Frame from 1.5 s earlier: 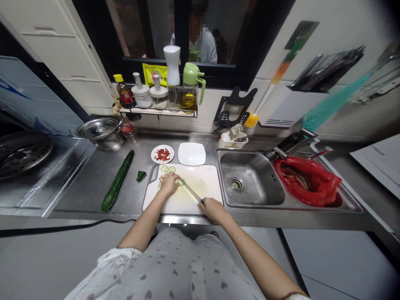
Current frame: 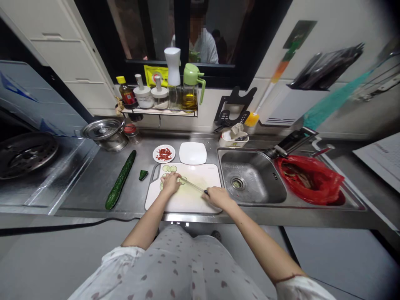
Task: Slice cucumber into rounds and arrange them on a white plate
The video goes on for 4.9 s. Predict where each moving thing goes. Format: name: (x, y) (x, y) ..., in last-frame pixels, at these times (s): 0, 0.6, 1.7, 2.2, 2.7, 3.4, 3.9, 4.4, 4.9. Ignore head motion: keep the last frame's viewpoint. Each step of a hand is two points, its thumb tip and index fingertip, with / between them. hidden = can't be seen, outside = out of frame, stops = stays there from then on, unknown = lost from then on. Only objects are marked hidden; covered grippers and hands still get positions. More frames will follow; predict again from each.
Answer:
kitchen knife with black handle: (199, 189) (207, 190) (207, 191) (206, 190) (206, 190) (206, 190) (199, 199) stops
round cucumber slice: (182, 181) (184, 181) (164, 189) hidden hidden hidden hidden hidden hidden
round cucumber slice: (173, 169) (173, 169) (173, 169) (173, 169) (173, 169) (182, 182) stops
left hand: (180, 182)/(181, 178) (182, 181)/(181, 179) (158, 188)/(160, 186) (163, 182)/(164, 178) (174, 171)/(171, 168) (181, 178)/(181, 178) stops
right hand: (203, 195)/(208, 194) (208, 197)/(211, 202) (208, 198)/(212, 203) (207, 197)/(211, 202) (207, 198)/(211, 202) (207, 198)/(211, 203) (202, 207)/(206, 211) stops

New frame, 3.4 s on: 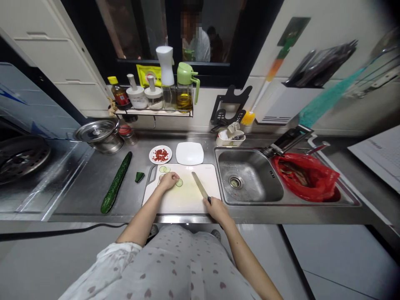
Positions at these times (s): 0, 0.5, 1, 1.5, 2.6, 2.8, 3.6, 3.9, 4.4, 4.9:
kitchen knife with black handle: (203, 191) (196, 200) (196, 202) (195, 202) (193, 195) (194, 194) (197, 193) (208, 191) stops
right hand: (205, 199)/(209, 203) (200, 208)/(203, 212) (199, 210)/(203, 214) (198, 210)/(202, 213) (197, 203)/(201, 203) (198, 201)/(202, 201) (199, 200)/(205, 200) (208, 202)/(211, 205) (209, 198)/(210, 201) (208, 199)/(209, 201)

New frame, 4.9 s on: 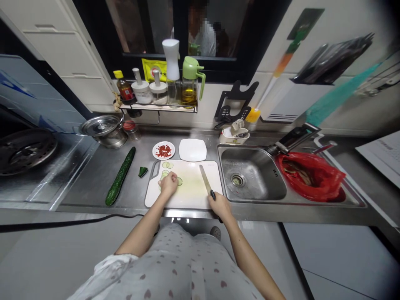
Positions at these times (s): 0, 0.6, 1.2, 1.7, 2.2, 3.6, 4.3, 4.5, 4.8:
kitchen knife with black handle: (208, 185) (207, 185) (207, 185) (207, 184) (207, 184) (198, 196) (198, 195) stops
round cucumber slice: (179, 182) (164, 189) hidden hidden hidden hidden hidden hidden hidden
round cucumber slice: (169, 166) (169, 166) (169, 166) (169, 166) (170, 166) (181, 179) stops
left hand: (175, 180)/(176, 177) (158, 188)/(159, 184) (162, 182)/(162, 177) (170, 167)/(166, 164) (169, 168)/(168, 164) (178, 176)/(178, 174) stops
right hand: (210, 195)/(211, 197) (210, 195)/(211, 197) (209, 195)/(211, 197) (209, 195)/(210, 198) (208, 195)/(210, 198) (201, 205)/(206, 209) (202, 203)/(206, 206) (201, 203)/(205, 206) (199, 200)/(203, 204)

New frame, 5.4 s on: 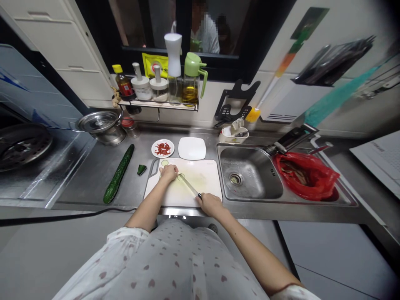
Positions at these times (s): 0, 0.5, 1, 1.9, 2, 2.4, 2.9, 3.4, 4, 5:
kitchen knife with black handle: (194, 190) (195, 187) (196, 185) (205, 184) stops
round cucumber slice: (181, 177) (181, 176) (181, 176) (182, 176) (182, 176) (182, 176) (171, 186) (161, 191) stops
left hand: (177, 174)/(177, 172) (177, 174)/(177, 172) (177, 174)/(177, 173) (177, 174)/(178, 173) (178, 174)/(178, 173) (179, 174)/(180, 174) (168, 184)/(168, 182) (158, 189)/(157, 187) (158, 178)/(158, 174) (169, 163)/(170, 162)
right hand: (197, 197)/(201, 199) (199, 194)/(204, 194) (200, 191)/(205, 190) (205, 190)/(207, 195) (204, 190)/(207, 195) (204, 190)/(208, 196) stops

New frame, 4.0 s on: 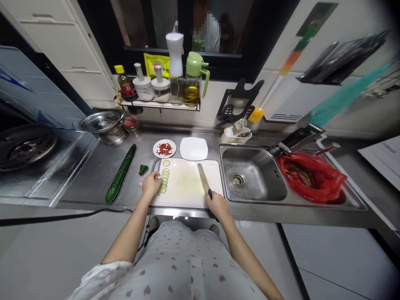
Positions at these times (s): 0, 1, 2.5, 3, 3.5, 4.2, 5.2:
kitchen knife with black handle: (206, 184) (206, 184) (201, 201) (201, 200) (200, 197) (198, 194) (200, 188)
round cucumber slice: (166, 163) (172, 166) (183, 179) stops
left hand: (160, 179)/(159, 175) (170, 164)/(171, 162) (180, 178)/(182, 177) stops
right hand: (208, 194)/(210, 196) (208, 194)/(210, 197) (206, 211)/(210, 214) (207, 210)/(210, 212) (205, 206)/(208, 209) (202, 202)/(205, 204) (206, 193)/(210, 193)

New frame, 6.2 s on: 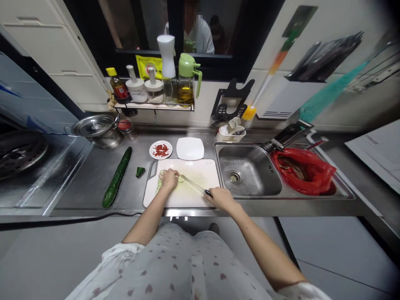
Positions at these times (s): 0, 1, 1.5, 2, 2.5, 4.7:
kitchen knife with black handle: (200, 187) (200, 188) (199, 187) (203, 186) (213, 185) (213, 187)
round cucumber slice: (181, 178) (175, 182) (160, 195) (159, 196) (159, 196) hidden
left hand: (177, 177)/(179, 176) (174, 180)/(170, 181) (158, 193)/(156, 193) (156, 193)/(155, 193) (156, 192)/(155, 193) (182, 157)/(181, 156)
right hand: (205, 195)/(210, 195) (201, 197)/(204, 202) (200, 195)/(203, 201) (203, 193)/(206, 198) (213, 185)/(215, 193) (203, 155)/(204, 157)

